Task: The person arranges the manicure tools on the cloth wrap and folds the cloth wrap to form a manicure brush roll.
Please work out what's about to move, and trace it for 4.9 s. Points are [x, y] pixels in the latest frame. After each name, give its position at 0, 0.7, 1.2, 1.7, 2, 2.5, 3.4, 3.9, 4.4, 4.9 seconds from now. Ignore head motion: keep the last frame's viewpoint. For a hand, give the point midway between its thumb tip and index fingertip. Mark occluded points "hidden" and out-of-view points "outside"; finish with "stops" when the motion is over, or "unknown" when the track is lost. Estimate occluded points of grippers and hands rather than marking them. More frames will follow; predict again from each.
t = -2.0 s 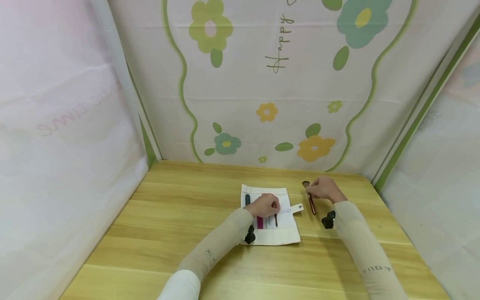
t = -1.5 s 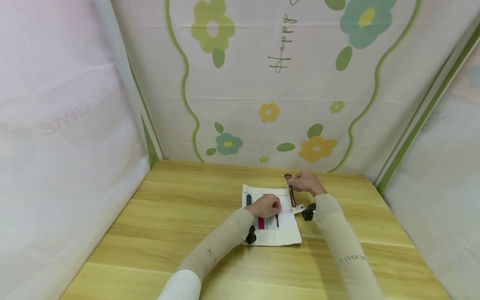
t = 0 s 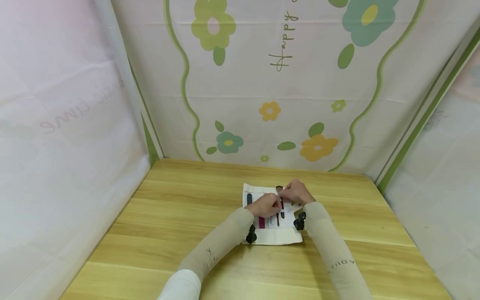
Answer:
red-handled dusting brush: [282, 203] [282, 209] [283, 213] [283, 212] [283, 212] [283, 212] [283, 212] [282, 211] [279, 208] [275, 203]
left hand: [280, 211] [281, 211] [282, 212] [279, 211] [263, 200] [241, 186] [247, 188] [246, 187] [237, 191] [228, 207]
right hand: [282, 199] [284, 201] [286, 204] [287, 202] [299, 204] [307, 227] [299, 240] [299, 237] [300, 228] [302, 212]

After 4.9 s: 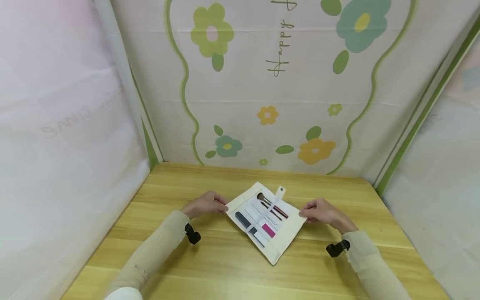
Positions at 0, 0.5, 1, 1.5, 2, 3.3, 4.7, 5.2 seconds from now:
red-handled dusting brush: [273, 206] [268, 203] [263, 206] stops
white cloth tool wrap: [265, 222] [266, 219] [265, 221] [264, 221] [264, 221] [264, 214] stops
left hand: [226, 210] [229, 229] [233, 241] [226, 234] [235, 239] [235, 216] [246, 225] [245, 219]
right hand: [300, 215] [296, 197] [288, 195] [298, 207] [294, 238] [292, 219] [290, 227] [288, 220]

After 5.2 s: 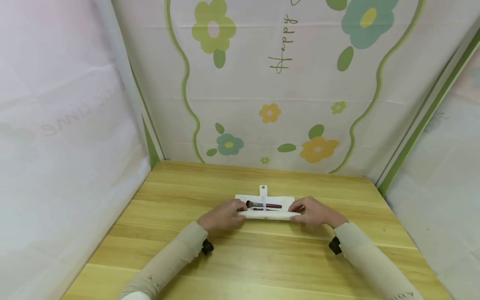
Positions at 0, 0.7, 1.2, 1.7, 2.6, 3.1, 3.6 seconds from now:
left hand: [247, 218] [244, 203] [254, 205] stops
right hand: [290, 220] [291, 205] [291, 205] [270, 187] [266, 197] [266, 201] [266, 204]

